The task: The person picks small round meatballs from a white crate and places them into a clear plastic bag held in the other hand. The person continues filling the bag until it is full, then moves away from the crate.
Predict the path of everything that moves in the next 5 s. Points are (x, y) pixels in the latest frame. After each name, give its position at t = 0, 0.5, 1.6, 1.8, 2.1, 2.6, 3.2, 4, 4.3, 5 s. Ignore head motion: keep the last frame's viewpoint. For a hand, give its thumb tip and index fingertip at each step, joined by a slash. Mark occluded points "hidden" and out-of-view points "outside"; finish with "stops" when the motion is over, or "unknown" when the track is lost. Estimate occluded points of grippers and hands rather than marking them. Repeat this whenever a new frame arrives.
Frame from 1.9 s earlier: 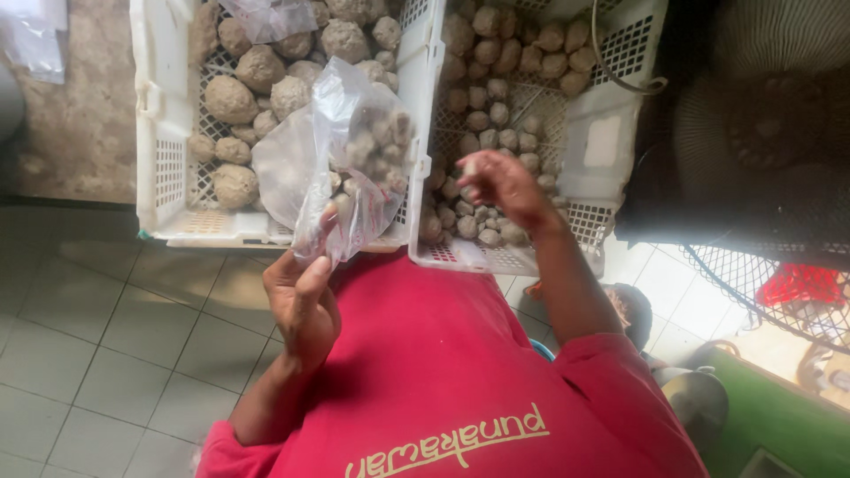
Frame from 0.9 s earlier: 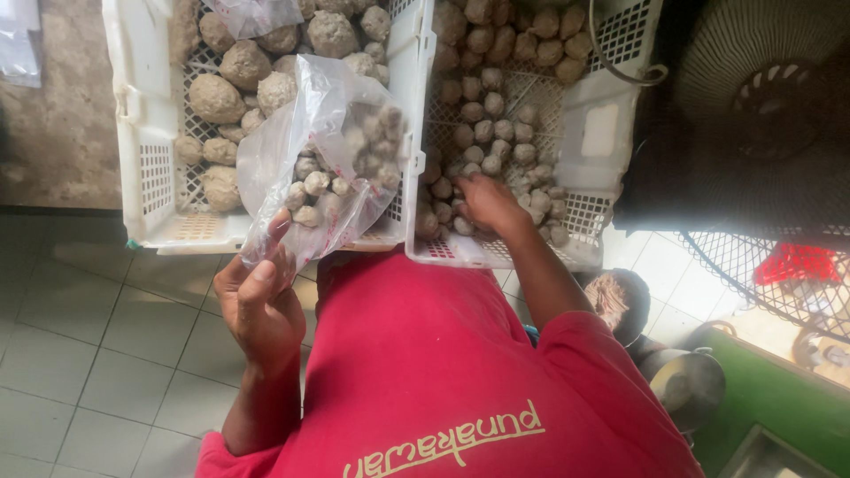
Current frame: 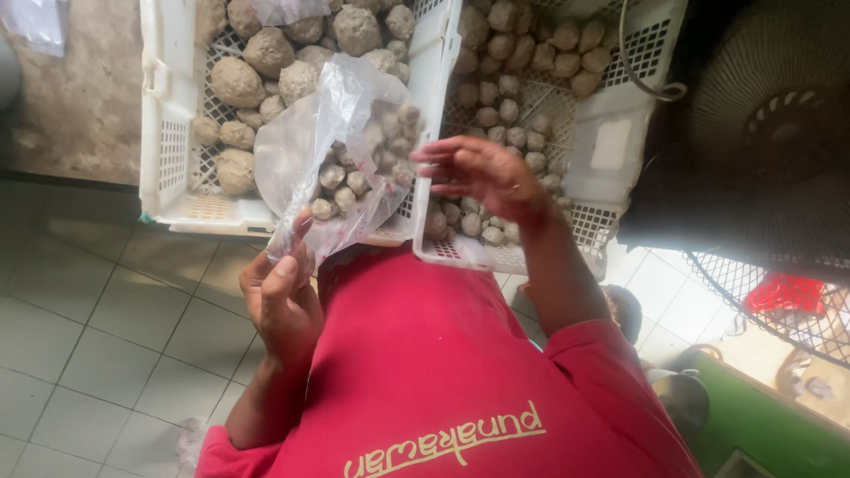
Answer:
clear plastic bag of meatballs: (340, 157) (352, 176) (353, 177) (345, 185) (351, 176) (352, 180) stops
small round meatball: hidden hidden hidden hidden (476, 223) (458, 219) hidden hidden hidden hidden
left hand: (287, 268)/(303, 222) (301, 276)/(317, 230) (305, 288)/(321, 244) (292, 290)/(311, 245) (311, 278)/(328, 234) (325, 285)/(338, 245) (307, 283)/(323, 241) (320, 281)/(335, 238) (283, 286)/(300, 241) (289, 282)/(307, 238)
right hand: (463, 156)/(433, 153) (461, 236)/(460, 212) (334, 233)/(334, 202) (467, 171)/(469, 173) (478, 235)/(474, 213) (461, 209)/(447, 223) (472, 225)/(471, 225) (416, 209)/(398, 221) (365, 208)/(354, 181) (484, 231)/(498, 211)

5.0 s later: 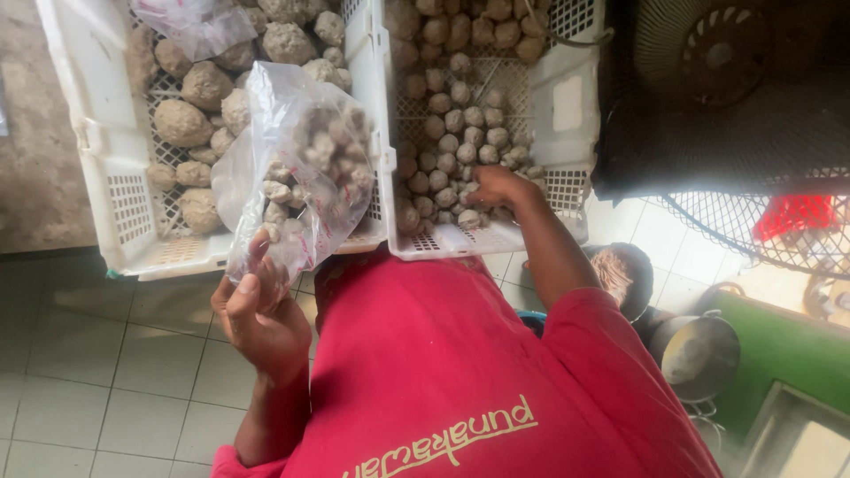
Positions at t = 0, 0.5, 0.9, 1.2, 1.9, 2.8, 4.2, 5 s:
small round meatball: hidden hidden (469, 185) (406, 181) hidden hidden hidden hidden
left hand: (249, 283)/(261, 234) (261, 282)/(272, 235) (265, 285)/(276, 241) (279, 283)/(286, 235) (253, 278)/(265, 230) (257, 281)/(268, 237) (250, 286)/(264, 240) (244, 294)/(257, 247)
right hand: (463, 201)/(473, 177) (469, 185)/(469, 176) (458, 194)/(460, 185) (414, 175)/(402, 173) (456, 213)/(462, 199) (463, 199)/(456, 190) (461, 184)/(464, 158) (399, 139)/(385, 140)

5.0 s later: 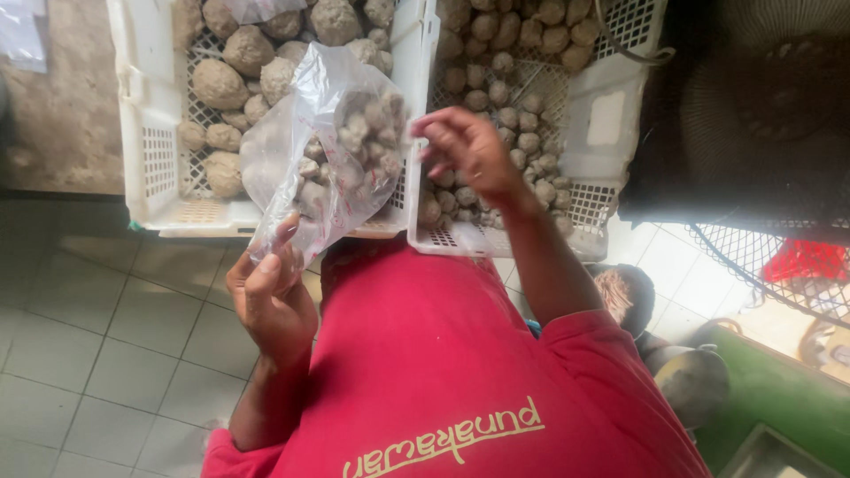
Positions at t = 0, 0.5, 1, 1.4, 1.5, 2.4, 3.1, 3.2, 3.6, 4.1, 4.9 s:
small round meatball: hidden hidden (481, 181) (376, 184) hidden hidden hidden hidden hidden hidden hidden
left hand: (270, 263)/(287, 219) (281, 255)/(296, 211) (277, 259)/(296, 216) (293, 254)/(305, 208) (271, 257)/(285, 208) (263, 252)/(281, 209) (259, 256)/(276, 209) (259, 260)/(276, 213) (264, 254)/(280, 208) (269, 259)/(286, 213) (270, 257)/(287, 214)
right hand: (437, 131)/(422, 131) (470, 196)/(469, 172) (472, 190)/(473, 169) (370, 202)/(358, 182) (335, 210)/(314, 165) (451, 226)/(456, 216) (405, 142)/(386, 130) (446, 156)/(440, 161) (445, 235)/(450, 218) (440, 232)/(445, 221) (459, 214)/(459, 200)

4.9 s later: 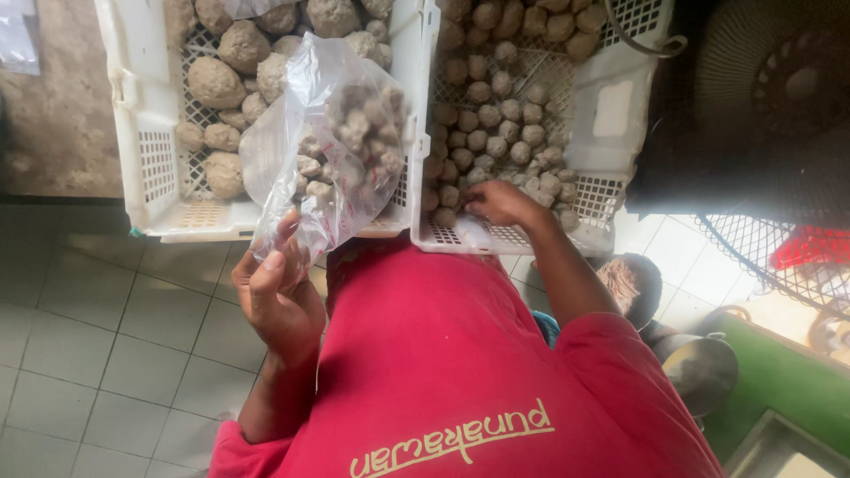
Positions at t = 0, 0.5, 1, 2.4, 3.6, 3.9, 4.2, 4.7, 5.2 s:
left hand: (275, 260)/(291, 215) (274, 261)/(289, 217) (257, 263)/(273, 217) (258, 263)/(276, 216) (283, 260)/(296, 216) (267, 267)/(281, 222) (275, 258)/(292, 213) (284, 258)/(296, 217) (258, 266)/(273, 218)
right hand: (465, 209)/(464, 194) (462, 222)/(462, 213) (375, 191)/(359, 173) (548, 117)/(528, 109) (327, 189)/(310, 165) (491, 106)/(486, 109) (500, 183)/(517, 171) (482, 152)/(491, 153) (426, 137)/(411, 122)

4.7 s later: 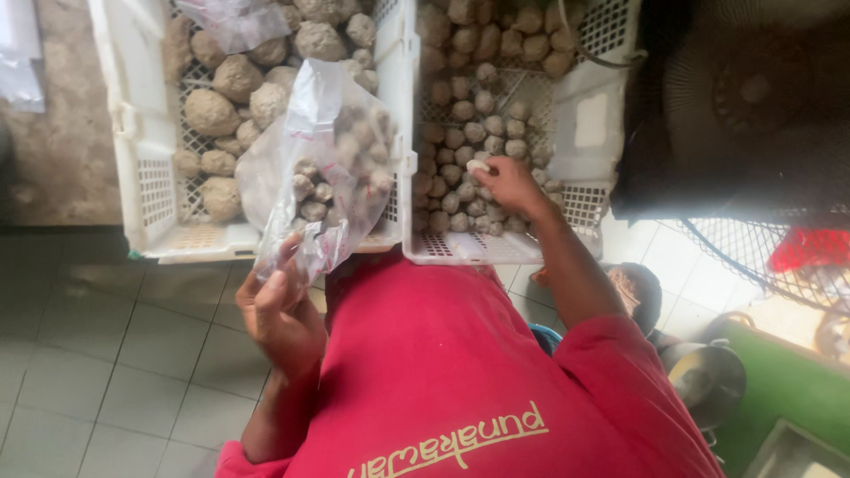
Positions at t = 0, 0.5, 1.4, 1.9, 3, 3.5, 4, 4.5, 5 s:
left hand: (280, 280)/(291, 240) (254, 288)/(269, 241) (283, 283)/(294, 245) (259, 282)/(275, 263) (280, 273)/(292, 233) (269, 273)/(282, 230) (269, 281)/(281, 238) (252, 278)/(269, 236) (256, 272)/(271, 229)
right hand: (471, 170)/(480, 171) (414, 157)/(399, 145) (438, 196)/(427, 186) (508, 116)/(503, 118) (335, 214)/(324, 157) (486, 219)/(487, 200) (486, 226)/(491, 213) (388, 185)/(376, 153) (495, 239)/(498, 226)

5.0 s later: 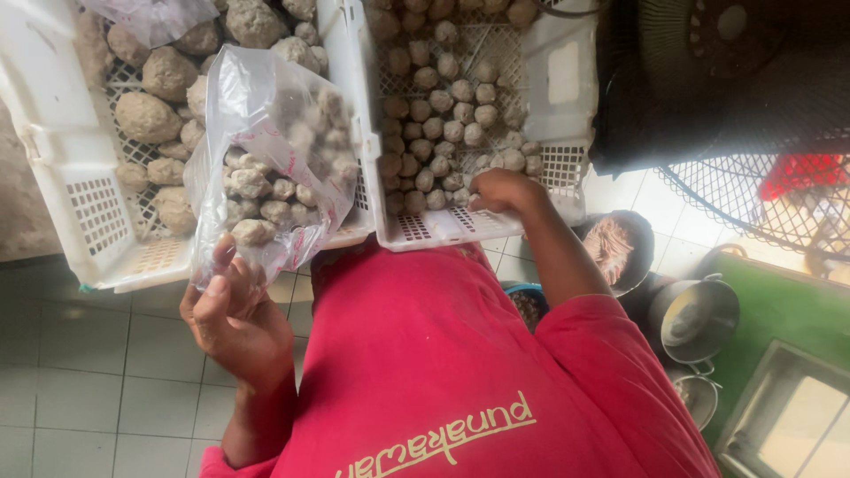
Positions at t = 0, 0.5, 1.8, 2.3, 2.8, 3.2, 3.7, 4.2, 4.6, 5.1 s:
left hand: (216, 285)/(227, 237) (218, 289)/(227, 243) (220, 289)/(228, 243) (220, 286)/(231, 242) (243, 278)/(255, 239) (202, 283)/(219, 241) (213, 288)/(228, 246) (210, 289)/(224, 245) (213, 297)/(231, 260) (211, 298)/(228, 257)
right hand: (475, 209)/(478, 195) (470, 201)/(471, 197) (479, 164)/(483, 162) (473, 172)/(474, 164) (349, 173)/(336, 175) (423, 127)/(422, 127) (455, 164)/(454, 140) (252, 194)/(235, 155) (448, 146)/(443, 136) (448, 152)/(440, 142)

